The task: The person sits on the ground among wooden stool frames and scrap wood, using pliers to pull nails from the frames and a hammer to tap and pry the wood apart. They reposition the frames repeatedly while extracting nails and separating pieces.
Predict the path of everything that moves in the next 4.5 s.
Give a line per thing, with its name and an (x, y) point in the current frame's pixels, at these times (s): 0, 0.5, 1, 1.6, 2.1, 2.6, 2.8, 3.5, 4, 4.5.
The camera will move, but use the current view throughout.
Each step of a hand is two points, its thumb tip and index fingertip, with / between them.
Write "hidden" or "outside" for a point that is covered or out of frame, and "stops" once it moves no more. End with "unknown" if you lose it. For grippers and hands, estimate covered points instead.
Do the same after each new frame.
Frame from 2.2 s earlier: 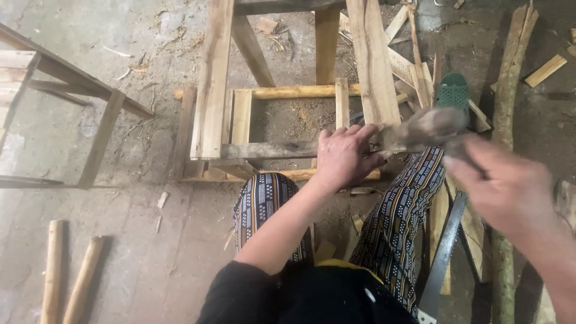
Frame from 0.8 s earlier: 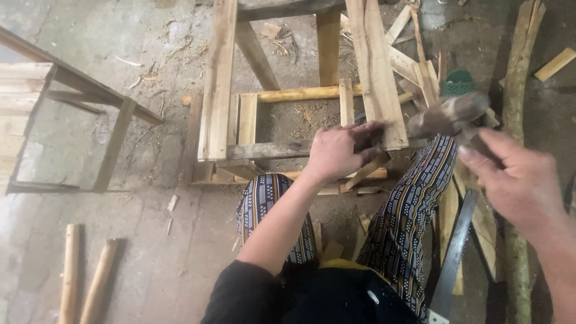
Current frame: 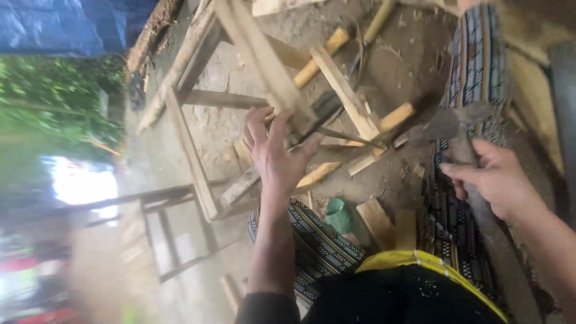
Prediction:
ball-peen hammer: (468, 171) (437, 185) (438, 174) (479, 129) (289, 127) (284, 103) (289, 109) (281, 111) (285, 89) (291, 84)
open wooden stool frame: (256, 108) (299, 95) (274, 85) (225, 103) (216, 112) (216, 116) (214, 117) (217, 116) (215, 114) (211, 116)
left hand: (324, 134)/(295, 109) (314, 130)/(310, 118) (295, 135)/(289, 119) (289, 113)/(294, 119) (299, 116)/(307, 121) (297, 113)/(303, 127) (299, 113)/(306, 129) (300, 114)/(307, 129) (299, 114)/(308, 129) (292, 113)/(304, 127)
right hand: (447, 173)/(447, 160) (425, 192)/(428, 190) (427, 190)/(426, 181) (474, 157)/(468, 130) (323, 128)/(311, 93) (321, 102)/(304, 74) (326, 109)/(308, 84) (322, 113)/(304, 80) (325, 93)/(309, 66) (326, 84)/(312, 59)

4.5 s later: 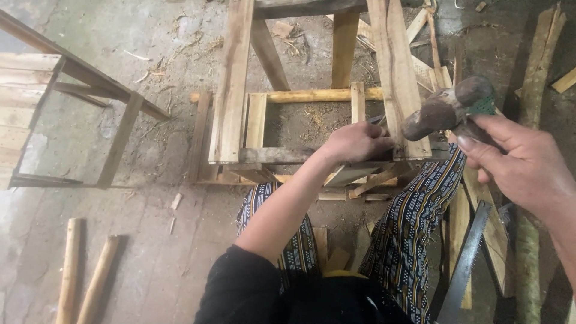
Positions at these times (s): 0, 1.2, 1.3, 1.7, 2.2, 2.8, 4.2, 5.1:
ball-peen hammer: (468, 131) (460, 129) (462, 129) (542, 221) (458, 272) (468, 276) (468, 276) hidden
open wooden stool frame: (311, 95) (314, 94) (315, 93) (322, 101) (344, 109) (367, 117) (348, 109) (340, 101)
hand saw: (465, 265) (465, 265) (465, 265) (465, 265) (465, 265) (490, 275) (461, 267) (461, 267)
left hand: (396, 140)/(383, 154) (386, 139)/(377, 149) (386, 139)/(373, 152) (394, 143)/(381, 121) (384, 155)/(400, 149) (397, 157)/(404, 151) (397, 155)/(401, 152) (396, 156)/(400, 143)
right hand: (469, 143)/(460, 119) (462, 129)/(451, 140) (466, 130)/(450, 131) (508, 216)/(515, 203) (405, 288)/(418, 278) (426, 307)/(442, 306) (387, 309)/(386, 303) (476, 294)/(479, 294)

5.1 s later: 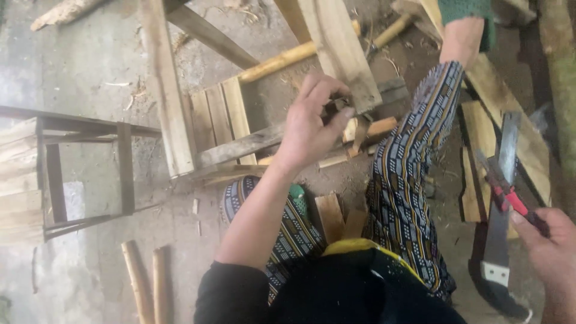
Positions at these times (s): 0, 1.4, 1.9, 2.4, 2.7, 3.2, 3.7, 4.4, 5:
red-handled pliers: (511, 196) (468, 112) (436, 92) (443, 81) (434, 85) (423, 82) (423, 80) (428, 89) (444, 60)
open wooden stool frame: (261, 76) (231, 81) stops
left hand: (348, 110)/(346, 95) (322, 108)/(317, 88) (328, 95)/(328, 111) (329, 95)/(332, 99) (329, 93)/(333, 98) (327, 92)/(333, 91) (332, 92)/(336, 110) (333, 91)/(334, 110) (336, 91)/(322, 121)
right hand: (515, 221)/(519, 221) (481, 167)/(495, 165) (486, 132)/(498, 124) (511, 115)/(521, 106) (487, 119)/(498, 102) (464, 114)/(450, 79) (466, 91)/(440, 63) (461, 111)/(441, 69) (461, 91)/(438, 44)

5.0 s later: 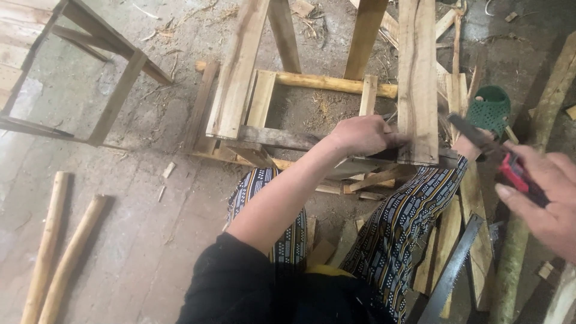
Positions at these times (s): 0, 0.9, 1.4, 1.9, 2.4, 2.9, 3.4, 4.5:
red-handled pliers: (504, 162) (449, 190) (474, 181) (456, 166) (468, 161) (464, 174) (476, 266) (491, 185)
left hand: (409, 139)/(378, 156) (412, 132)/(384, 147) (409, 135)/(398, 131) (404, 126)/(392, 139) (405, 133)/(398, 136) (405, 132)/(400, 137) (410, 131)/(401, 126) (407, 134)/(435, 87)
right hand: (504, 191)/(505, 149) (457, 214)/(459, 180) (467, 211)/(462, 187) (460, 196)/(456, 179) (470, 193)/(463, 175) (476, 194)/(469, 177) (466, 272)/(474, 274) (478, 216)/(495, 194)

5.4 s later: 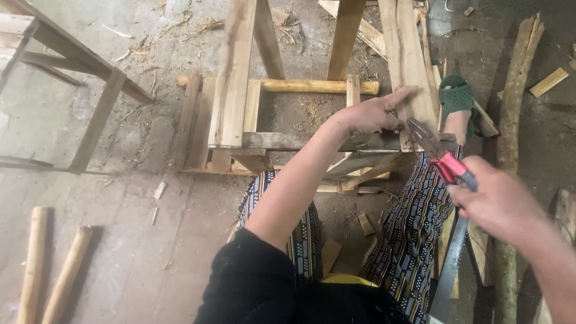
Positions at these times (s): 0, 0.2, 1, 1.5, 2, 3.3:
red-handled pliers: (443, 159) (464, 142) (441, 155) (476, 139) (441, 157) (443, 159)
right hand: (459, 184)/(456, 180) (465, 176)/(467, 164) (458, 184)/(455, 175) (472, 175)/(475, 150) (457, 183)/(453, 168) (460, 181)/(456, 158)

